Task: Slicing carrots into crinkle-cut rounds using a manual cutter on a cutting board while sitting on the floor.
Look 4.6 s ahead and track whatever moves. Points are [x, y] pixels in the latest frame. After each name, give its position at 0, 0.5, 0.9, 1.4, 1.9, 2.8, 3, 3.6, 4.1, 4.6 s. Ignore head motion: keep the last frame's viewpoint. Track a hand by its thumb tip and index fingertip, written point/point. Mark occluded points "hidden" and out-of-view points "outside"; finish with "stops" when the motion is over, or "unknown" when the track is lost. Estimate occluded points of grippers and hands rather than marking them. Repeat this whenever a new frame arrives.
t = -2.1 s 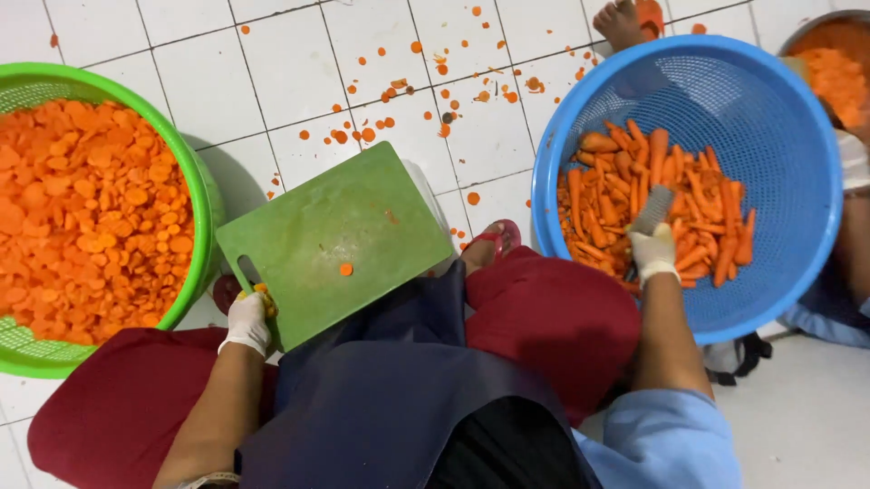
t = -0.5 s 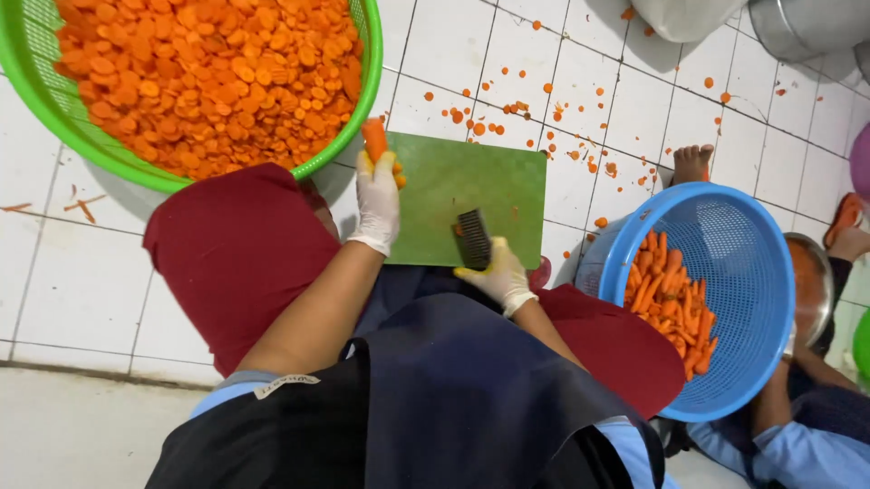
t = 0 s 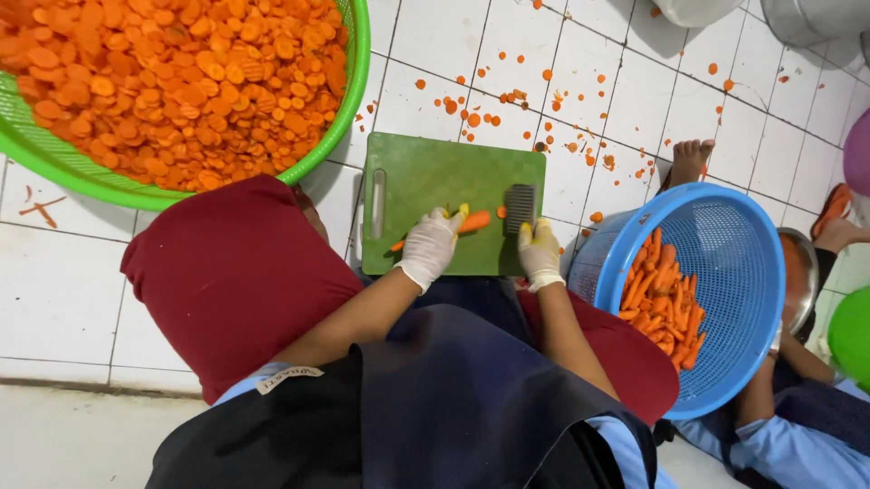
metal crinkle cutter: [519, 211] [493, 214] [488, 201] [496, 210] [480, 203] [477, 210] [488, 210] [476, 209] [487, 211] [484, 206]
right hand: [522, 225]/[530, 229] [495, 236]/[505, 239] [487, 224]/[498, 227] [495, 231]/[504, 238] [481, 225]/[490, 231] [477, 230]/[485, 234] [489, 229]/[497, 233] [476, 229]/[483, 233] [486, 234]/[497, 238] [482, 226]/[490, 230]

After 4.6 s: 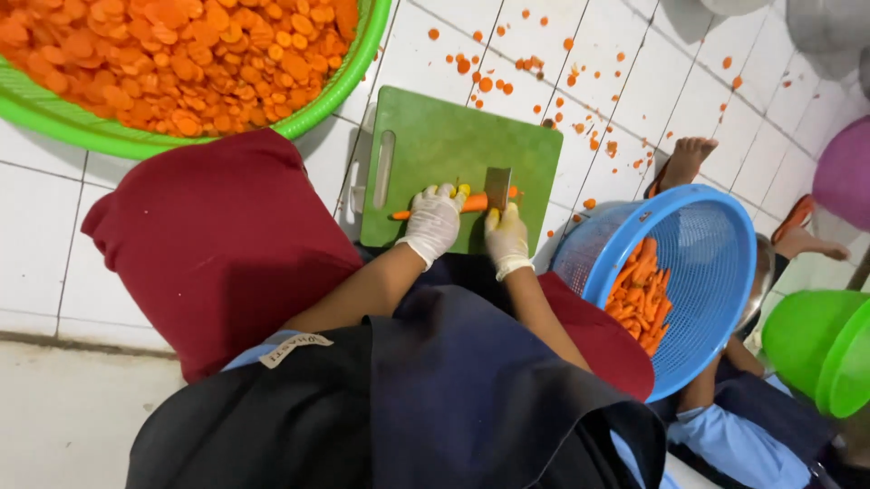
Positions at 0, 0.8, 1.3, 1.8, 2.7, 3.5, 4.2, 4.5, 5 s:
metal crinkle cutter: [498, 189] [493, 188] [498, 193] [501, 194] [494, 193] [485, 191] [479, 192] [491, 195] [482, 191]

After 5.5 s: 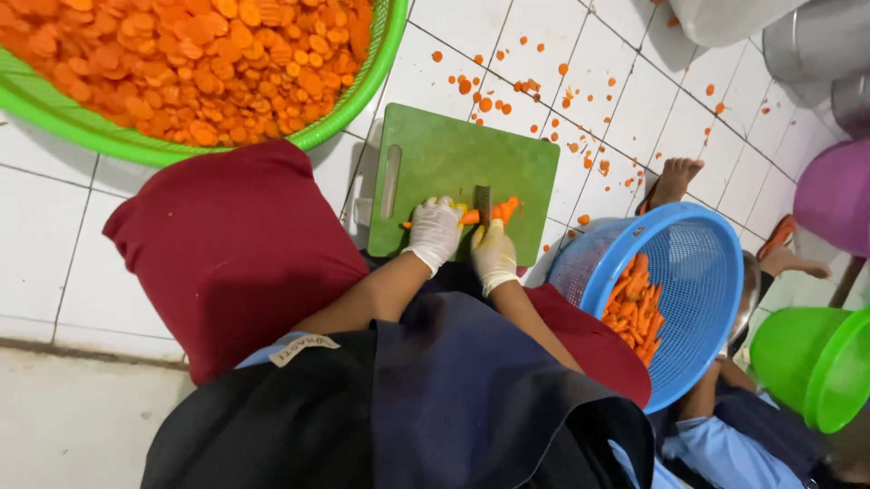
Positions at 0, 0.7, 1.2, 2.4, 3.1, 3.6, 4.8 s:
metal crinkle cutter: [483, 206] [480, 201] [474, 201] [474, 204] [470, 206] [498, 192] [510, 194]
carrot: [442, 220] [440, 220] [438, 219] [437, 219] [437, 222] [449, 213] [468, 210]
left hand: [461, 226]/[460, 217] [462, 224]/[460, 215] [462, 225]/[459, 217] [462, 224]/[461, 215] [461, 227]/[459, 217] [454, 211]/[458, 211] [454, 203]/[443, 211]
right hand: [479, 227]/[488, 232] [480, 222]/[486, 226] [474, 222]/[483, 226] [472, 225]/[481, 230] [476, 223]/[484, 228] [498, 213]/[509, 218] [508, 217]/[517, 223]

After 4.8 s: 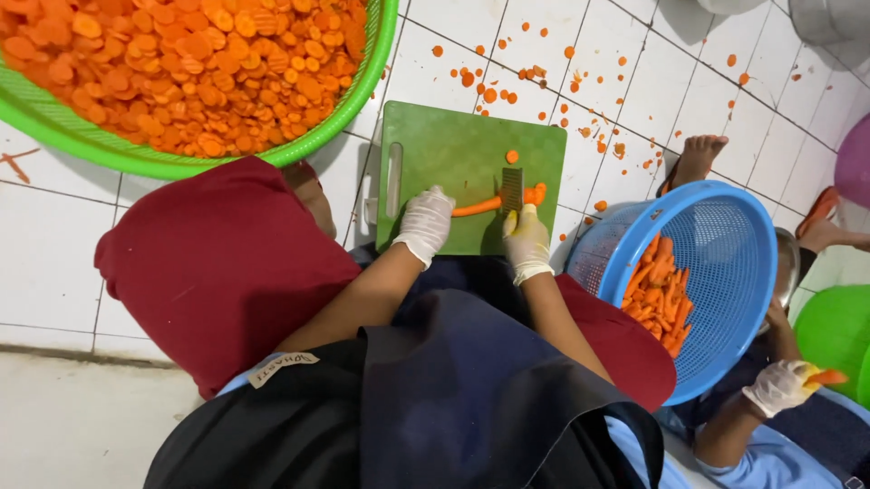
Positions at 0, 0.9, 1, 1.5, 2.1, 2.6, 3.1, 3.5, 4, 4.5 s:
metal crinkle cutter: [511, 190] [500, 189] [503, 186] [497, 187] stops
right hand: [511, 213]/[520, 218] [497, 212]/[503, 218] [500, 209]/[508, 215] [496, 212]/[505, 216] stops

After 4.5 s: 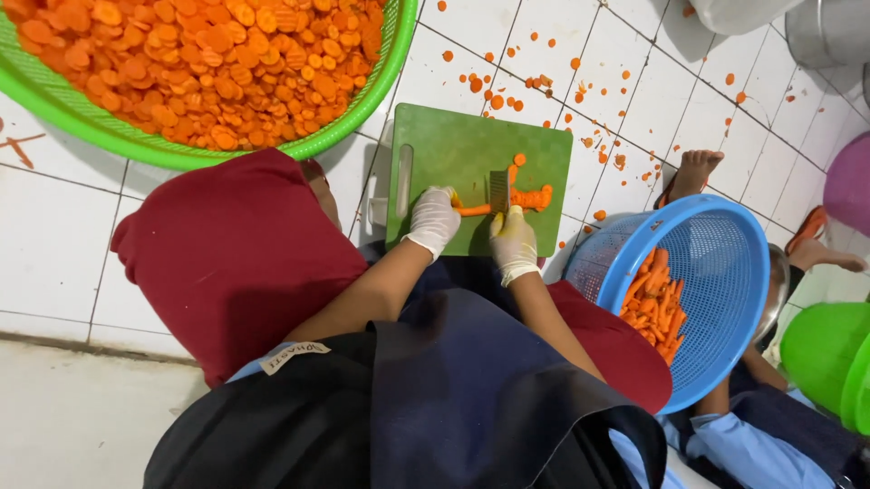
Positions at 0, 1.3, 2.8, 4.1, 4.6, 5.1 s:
metal crinkle cutter: [499, 192] [489, 191] [490, 191] [489, 189] [486, 189] [477, 191]
right hand: [497, 215]/[507, 220] [489, 212]/[499, 217] [490, 215]/[500, 219] [488, 213]/[498, 218] [488, 213]/[498, 218] [478, 212]/[488, 217]

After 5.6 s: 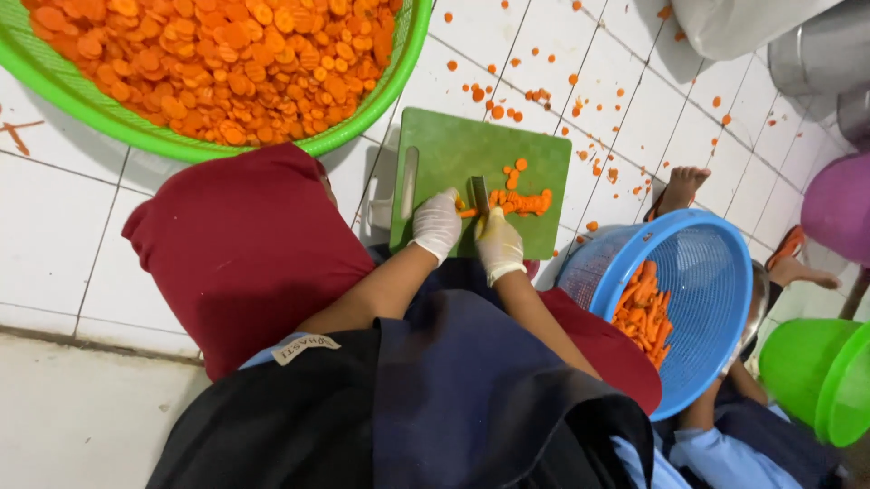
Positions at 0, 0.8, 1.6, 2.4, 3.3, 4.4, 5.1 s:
metal crinkle cutter: [478, 197] [480, 197] [475, 194] [475, 194] [491, 203] [730, 379] [619, 286]
carrot: [465, 213] [466, 213] [465, 211] [463, 211] [468, 213] hidden [551, 245]
left hand: [454, 212]/[462, 209] [457, 214]/[462, 211] [462, 213]/[462, 208] [464, 213]/[461, 208] [463, 212]/[462, 212] [702, 309]/[712, 298] [554, 255]/[550, 245]
right hand: [481, 218]/[490, 223] [482, 220]/[491, 225] [478, 217]/[488, 221] [478, 218]/[488, 223] [487, 217]/[493, 217] [696, 372]/[712, 370] [605, 292]/[609, 299]

